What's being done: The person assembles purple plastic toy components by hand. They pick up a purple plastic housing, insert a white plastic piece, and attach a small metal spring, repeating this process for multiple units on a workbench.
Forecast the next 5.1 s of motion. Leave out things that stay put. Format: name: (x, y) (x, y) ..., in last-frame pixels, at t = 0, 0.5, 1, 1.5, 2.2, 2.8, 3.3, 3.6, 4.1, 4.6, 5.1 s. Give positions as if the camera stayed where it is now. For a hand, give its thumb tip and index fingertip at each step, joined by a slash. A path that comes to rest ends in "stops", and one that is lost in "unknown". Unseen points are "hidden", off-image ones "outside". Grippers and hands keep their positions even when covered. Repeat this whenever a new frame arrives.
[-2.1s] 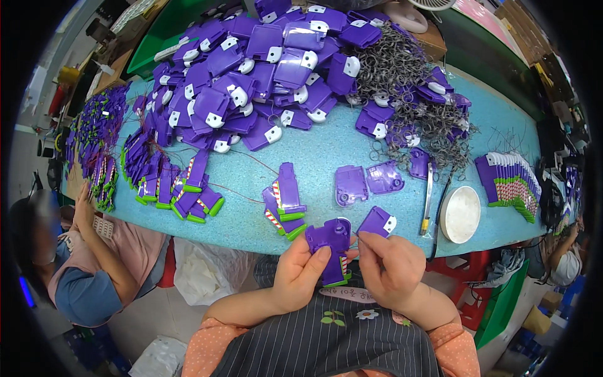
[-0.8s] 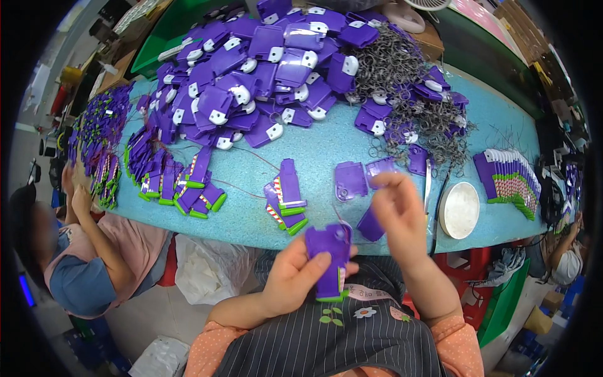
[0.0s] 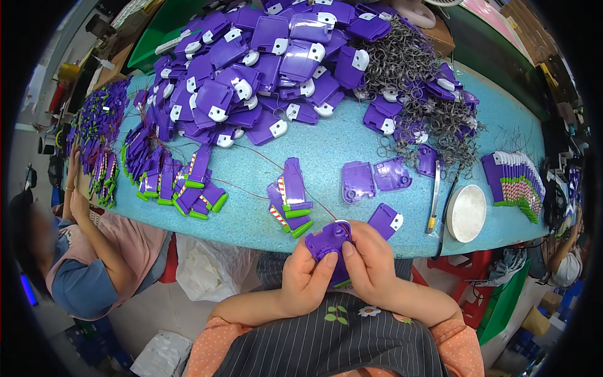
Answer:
purple wing with green tip: (339, 273) (318, 290) (353, 250) (369, 274) (384, 279) (366, 301) (355, 302) (360, 301) (364, 300) (368, 286) (380, 255)
purple housing half with socket: (329, 239) (323, 261) (340, 209) (368, 247) (390, 249) (367, 277) (357, 268) (359, 270) (367, 266) (369, 258) (349, 230)
purple cover with white corner: (385, 221) (385, 221) (385, 221) (385, 221) (385, 221) (385, 221) (379, 268) (371, 269) (377, 268) (373, 265) (358, 228)
small metal spring: hidden hidden (369, 221) (385, 231) (410, 247) (379, 276) hidden hidden hidden hidden hidden
left hand: (332, 258)/(334, 232) (321, 271)/(327, 251) (340, 223)/(346, 204) (367, 260)/(379, 242) (386, 267)/(400, 243) (361, 293)/(377, 272) (360, 289)/(371, 257) (365, 293)/(373, 263) (369, 280)/(375, 266) (365, 273)/(370, 255) (361, 237)/(367, 223)
right hand: (345, 246)/(340, 230) (358, 226)/(361, 222) (378, 225)/(377, 219) (465, 244)/(467, 246) (422, 257)/(422, 252) (406, 246)/(402, 239) (391, 265)/(389, 249) (380, 267)/(379, 251) (387, 263)/(388, 241) (379, 269)/(387, 262) (384, 277)/(388, 263)

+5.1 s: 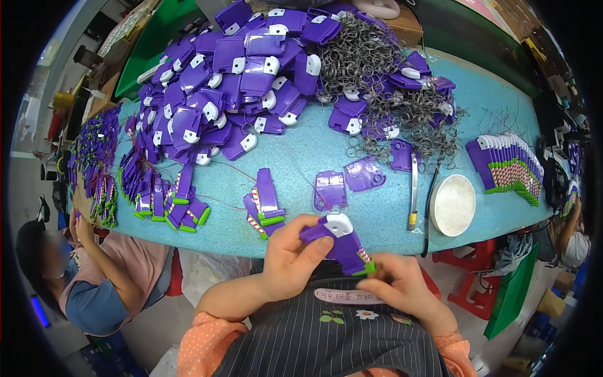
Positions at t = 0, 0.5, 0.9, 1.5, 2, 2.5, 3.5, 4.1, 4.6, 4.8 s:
purple wing with green tip: (354, 257) (357, 273) (366, 279) (507, 200) (481, 178) stops
purple housing half with socket: (320, 234) (338, 256) (370, 275) hidden hidden hidden hidden hidden hidden hidden
purple cover with white corner: (328, 232) (344, 254) (372, 271) (521, 174) (473, 154) stops
purple wing with green tip: (268, 196) (268, 196) (268, 196) (268, 196) (268, 196) (268, 196) (323, 245) (333, 289) (333, 269) (336, 273)
purple housing half with socket: hidden hidden hidden hidden (353, 257) (344, 244) (296, 202) (341, 251) (331, 237) (333, 240)
purple cover with white corner: (306, 74) (306, 74) (306, 74) (303, 64) (347, 250) (351, 240) (368, 218) stops
left hand: (328, 241)/(335, 226) (343, 260)/(345, 250) (363, 276)/(367, 262) (315, 72)/(293, 65) (327, 240)/(345, 225) (333, 262)/(345, 227) (283, 213)/(300, 195) (339, 259)/(352, 252) (329, 249)/(340, 228) (331, 255)/(342, 232)
right hand: (363, 278)/(368, 264) (354, 276)/(353, 268) (370, 275)/(368, 259) (528, 176)/(531, 171) (404, 238)/(442, 172) (344, 264)/(360, 218) (334, 278)/(333, 254) (384, 207)/(377, 175) (361, 240)/(361, 227) (364, 242)/(366, 233)

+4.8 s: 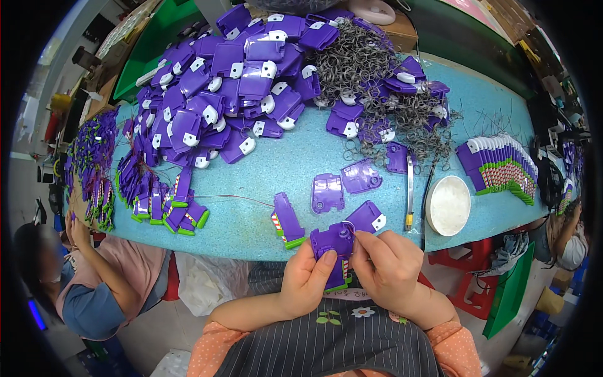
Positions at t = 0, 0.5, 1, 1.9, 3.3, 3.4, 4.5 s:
purple wing with green tip: (335, 273) (338, 274) (338, 275) hidden (316, 258) (316, 259) (338, 232)
purple housing half with socket: (332, 241) (335, 243) (334, 247) (340, 257) (301, 228) (300, 227) (327, 187)
left hand: (330, 256)/(340, 233) (334, 259)/(346, 241) (334, 262)/(342, 247) (337, 264)/(342, 243) (307, 247)/(316, 226) (305, 246)/(313, 224) (331, 199)/(338, 185)
right hand: (362, 243)/(364, 234) (364, 239)/(367, 235) (361, 244)/(367, 238) (355, 247)/(362, 236) (376, 196)/(388, 183) (384, 184)/(395, 175) (381, 212)/(378, 203)

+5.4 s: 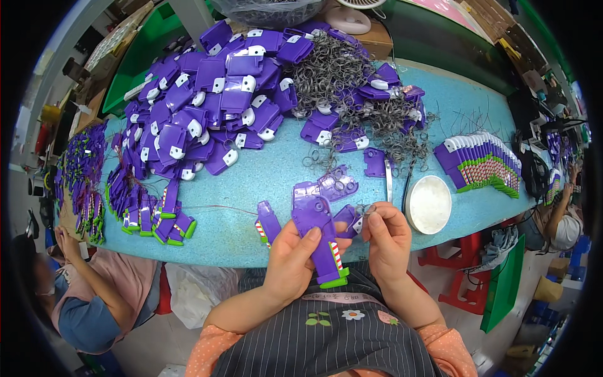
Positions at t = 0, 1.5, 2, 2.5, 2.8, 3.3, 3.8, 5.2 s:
purple wing with green tip: (328, 261) (345, 260) (319, 235) (301, 257) (280, 257) (319, 292) (322, 266) hidden
purple housing half with socket: (312, 217) (332, 221) (299, 194) (284, 215) (263, 219) (335, 244) (302, 250) (356, 284)
small metal spring: (362, 211) (367, 214) (372, 204) (330, 182) (296, 164) (360, 262) (442, 224) (368, 279)
left hand: (316, 228)/(324, 216) (338, 231)/(341, 216) (303, 204)/(309, 195) (290, 228)/(292, 210) (269, 234)/(274, 211) (328, 254)/(344, 246) (312, 260)/(316, 236) (345, 300)/(356, 283)
right hand: (371, 219)/(370, 218) (371, 221)/(373, 224) (380, 213)/(381, 222) (326, 11)/(333, 19) (313, 163)/(307, 154) (367, 256)/(365, 248) (445, 235)/(448, 233) (377, 285)/(382, 275)

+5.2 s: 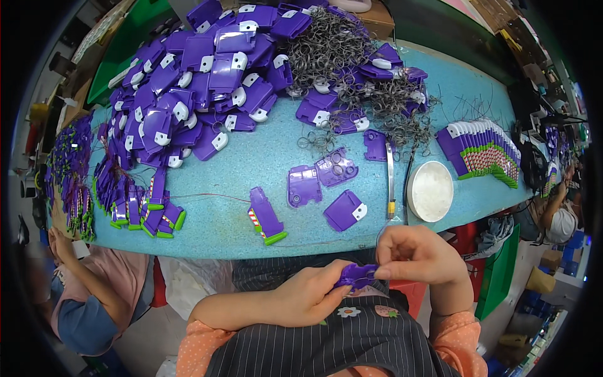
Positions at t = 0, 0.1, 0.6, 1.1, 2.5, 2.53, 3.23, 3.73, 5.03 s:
purple wing with green tip: hidden hidden (321, 300) (326, 300) (334, 262) (334, 263) (340, 255) (347, 262) (465, 163)
purple housing half with socket: (357, 275) (354, 289) (321, 264) (320, 269) (300, 245) (301, 245) (295, 230) (320, 253) hidden
purple cover with white corner: (346, 211) (346, 211) (376, 244) (332, 265) (308, 241) (307, 242) (298, 224) (327, 248) (455, 141)
small metal spring: (371, 271) (371, 287) (330, 253) hidden hidden hidden hidden hidden hidden
purple cover with white corner: (227, 73) (227, 73) (227, 73) (227, 73) (227, 73) (227, 73) (227, 73) (227, 73) (295, 201)
left hand: (346, 292)/(358, 275) (343, 302)/(356, 284) (321, 289)/(328, 255) (332, 289)/(339, 257) (309, 253)/(311, 236) (310, 254)/(312, 238) (309, 243)/(311, 226) (329, 259)/(327, 244) (283, 211)/(290, 182)
right hand: (381, 277)/(386, 267) (377, 279)/(379, 269) (377, 244)/(384, 231) (339, 266)/(334, 246) (341, 275)/(345, 268) (342, 275)/(345, 268) (353, 272)/(357, 267) (342, 265)/(345, 259) (452, 160)/(472, 143)

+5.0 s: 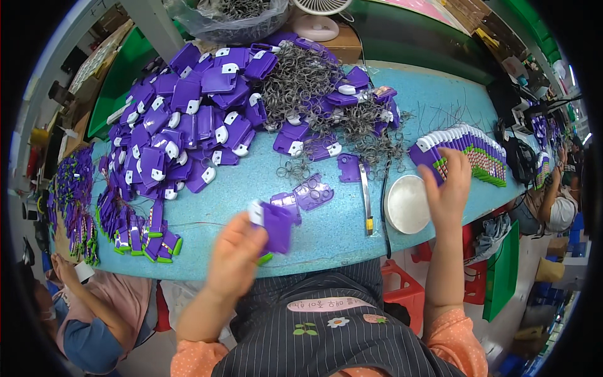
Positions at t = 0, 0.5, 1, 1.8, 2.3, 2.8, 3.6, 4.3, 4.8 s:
purple wing with green tip: (263, 256) (263, 256) (246, 240) (266, 266) (276, 287) (287, 291) (284, 289) (279, 281) (303, 260)
purple cover with white corner: (271, 224) (301, 257) (312, 234) (312, 234) (312, 234) (312, 234) (312, 234) (312, 234) hidden
purple housing half with socket: (277, 231) (301, 260) (181, 244) (254, 231) (283, 258) (294, 268) (288, 262) (267, 252) (297, 225)
small metal spring: hidden hidden hidden hidden hidden hidden (318, 196) (315, 195) (325, 236)
left hand: (263, 234)/(268, 209) (297, 282)/(298, 246) (178, 248)/(187, 237) (248, 240)/(263, 227) (284, 268)/(290, 256) (297, 282)/(298, 264) (289, 275)/(289, 257) (270, 268)/(273, 245) (300, 237)/(305, 218)
right hand: (425, 170)/(442, 150) (305, 281)/(309, 230) (274, 273)/(257, 235) (306, 276)/(291, 266) (314, 243)/(310, 231) (316, 261)/(315, 252) (303, 271)/(293, 253) (319, 201)/(325, 192) (336, 242)/(334, 231)

